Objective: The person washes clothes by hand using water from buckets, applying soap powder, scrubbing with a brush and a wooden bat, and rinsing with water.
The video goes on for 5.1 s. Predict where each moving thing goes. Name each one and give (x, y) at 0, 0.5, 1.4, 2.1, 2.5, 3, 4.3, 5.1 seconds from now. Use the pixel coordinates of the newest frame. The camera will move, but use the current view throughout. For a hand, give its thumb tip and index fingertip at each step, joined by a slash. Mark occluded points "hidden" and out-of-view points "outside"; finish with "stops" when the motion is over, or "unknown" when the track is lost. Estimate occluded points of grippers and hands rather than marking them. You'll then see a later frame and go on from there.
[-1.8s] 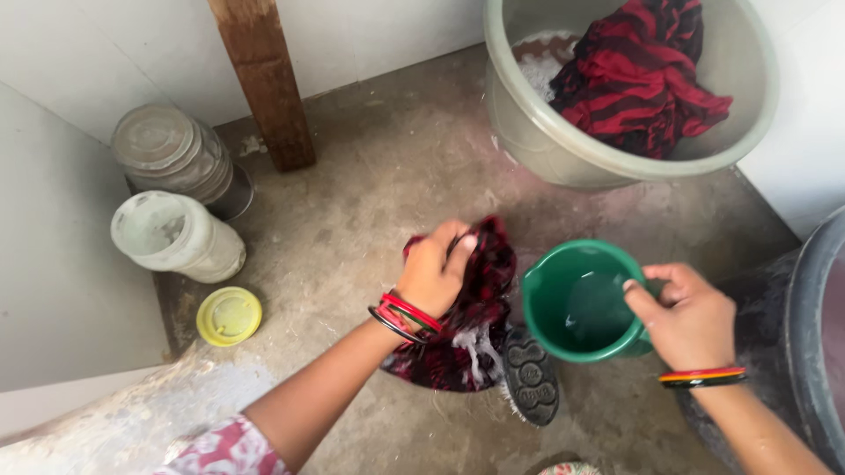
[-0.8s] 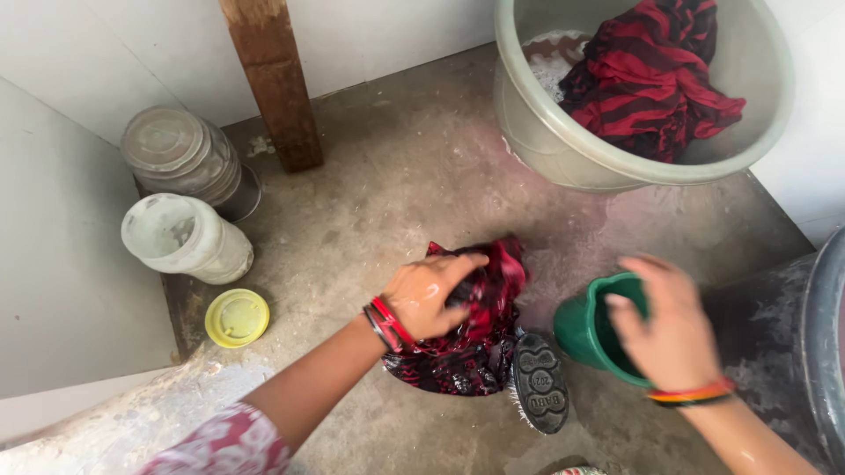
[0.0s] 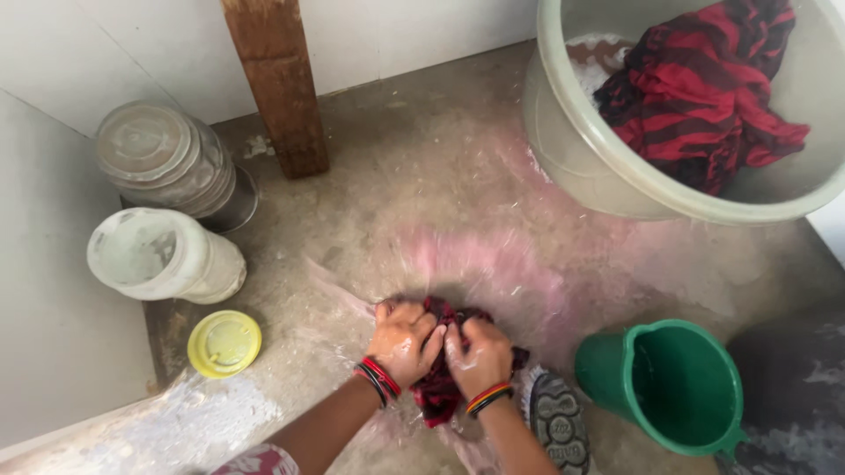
red and black patterned cloth: (446, 359) (457, 349) (446, 342) (436, 332) (448, 340) (454, 300) (437, 325) (455, 315)
left hand: (443, 328)/(431, 321) (474, 289)/(462, 295) (453, 341)/(445, 326) (456, 303)/(452, 296) (451, 358)/(450, 338) (462, 316)/(453, 294) (452, 350)/(443, 347) (470, 291)/(460, 290)
right hand: (451, 326)/(465, 335) (470, 287)/(480, 288) (453, 351)/(459, 345) (457, 308)/(467, 298) (451, 352)/(456, 337) (455, 315)/(471, 293) (451, 347)/(454, 346) (476, 299)/(487, 303)

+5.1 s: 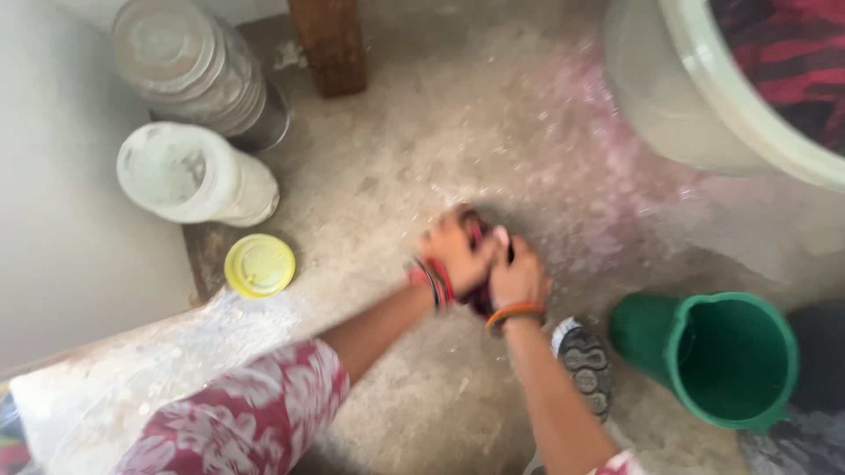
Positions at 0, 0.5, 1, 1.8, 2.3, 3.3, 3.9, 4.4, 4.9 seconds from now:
red and black patterned cloth: (481, 260) (459, 273) (465, 286) (558, 369) (489, 261) (509, 308) (497, 272) (522, 298) (497, 268)
green plastic mug: (708, 354) (708, 354) (708, 354) (694, 338) (620, 305) outside outside outside (816, 328)
left hand: (497, 235)/(486, 233) (475, 261)/(465, 258) (470, 252)/(456, 246) (414, 250)/(397, 252) (480, 324)/(499, 287) (572, 228)/(565, 223) (714, 285)/(706, 259) (616, 269)/(613, 235) (494, 289)/(479, 225)
right hand: (500, 242)/(511, 247) (469, 262)/(472, 266) (474, 261)/(485, 249) (767, 360)/(815, 329) (630, 307)/(662, 297) (801, 323)/outside outside outside outside

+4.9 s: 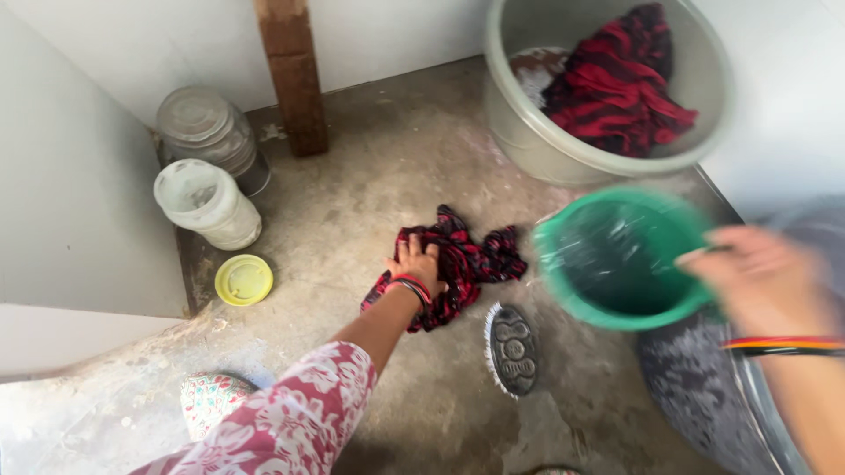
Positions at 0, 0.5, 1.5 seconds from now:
green plastic mug: (626, 259) (593, 268) (581, 265)
left hand: (444, 286)/(430, 241) (485, 192)/(482, 184) (488, 249)/(475, 242)
right hand: (674, 263)/(685, 248) (641, 264)/(661, 248) (628, 256)/(644, 244)

